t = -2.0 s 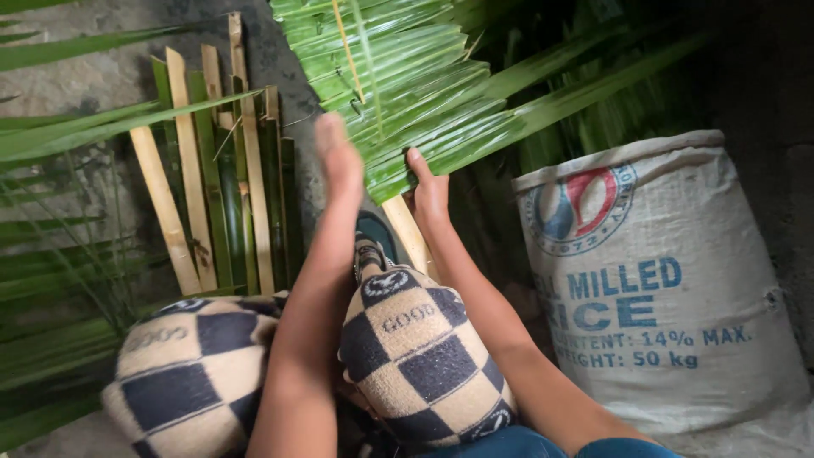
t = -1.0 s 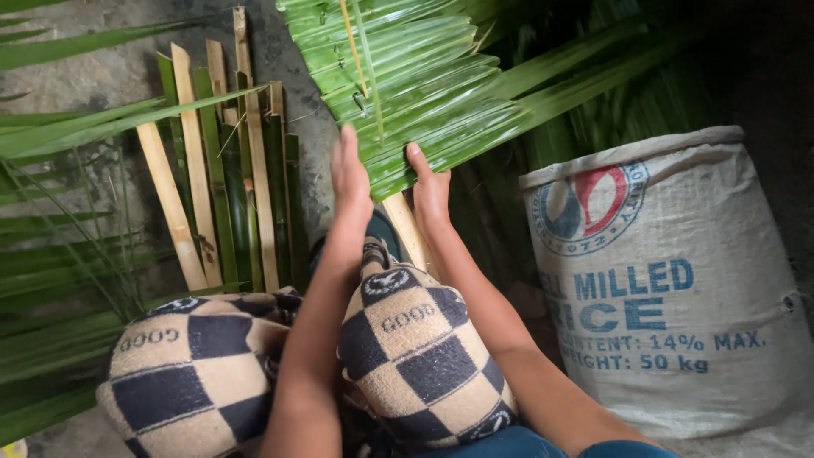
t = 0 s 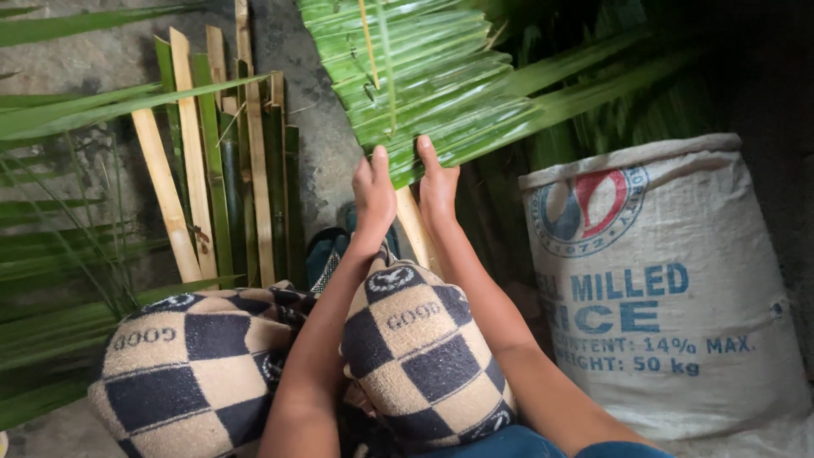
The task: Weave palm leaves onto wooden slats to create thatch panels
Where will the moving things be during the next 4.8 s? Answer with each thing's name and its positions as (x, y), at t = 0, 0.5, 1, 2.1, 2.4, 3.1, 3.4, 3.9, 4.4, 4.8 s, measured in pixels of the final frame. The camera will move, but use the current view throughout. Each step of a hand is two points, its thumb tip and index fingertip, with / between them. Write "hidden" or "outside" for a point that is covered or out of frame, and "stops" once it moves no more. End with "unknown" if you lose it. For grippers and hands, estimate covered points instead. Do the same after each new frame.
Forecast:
palm leaf thatch panel on a wooden slat: (415, 76) (416, 77) (414, 79) (393, 68) (401, 69) stops
thin pale green binding strip: (385, 46) (385, 46) (385, 46) (444, 49) (496, 52) (519, 131) (501, 58) (522, 130) (503, 126) (496, 124)
left hand: (381, 148)/(387, 153) (394, 148)/(392, 158) (397, 153)/(397, 159) (395, 163)/(395, 165) (397, 159)/(397, 165) stops
right hand: (421, 134)/(434, 136) (414, 140)/(431, 140) (412, 145)/(428, 143) (430, 19)/(419, 4) (496, 97)/(494, 104) (419, 127)/(413, 127) (448, 110)/(450, 102) (430, 129)/(423, 129) (412, 121)/(407, 121) (409, 126)/(402, 128)

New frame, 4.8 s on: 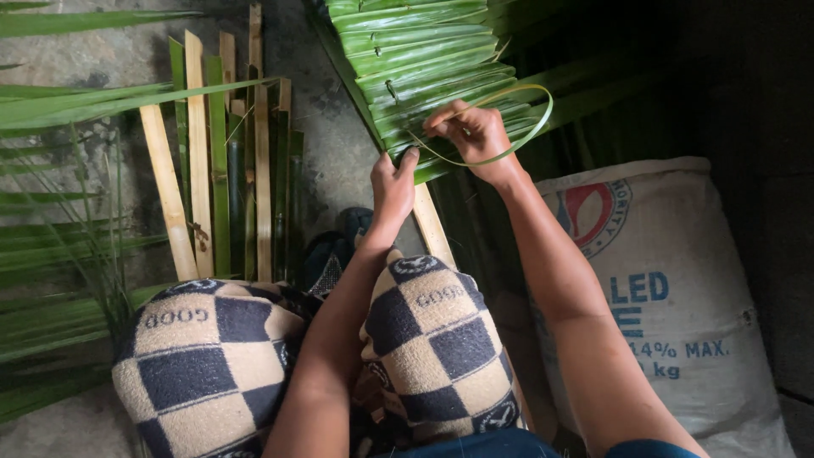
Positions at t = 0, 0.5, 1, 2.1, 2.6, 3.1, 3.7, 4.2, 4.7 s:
thin pale green binding strip: (549, 108) (544, 117) (540, 138) (525, 138) (509, 139) (465, 104) (472, 148) (447, 149) hidden
left hand: (415, 152)/(414, 154) (413, 151)/(411, 148) (412, 149)/(411, 141) (410, 148)/(408, 139) (408, 148)/(405, 134) (409, 149)/(407, 137) (412, 146)/(409, 141) stops
right hand: (437, 122)/(430, 124) (433, 129)/(427, 130) (436, 143)/(430, 145) (425, 139)/(423, 147) (418, 143)/(417, 146) (414, 146)/(418, 146) (477, 176)/(473, 183) (428, 175)/(424, 157) (439, 220)/(441, 222)

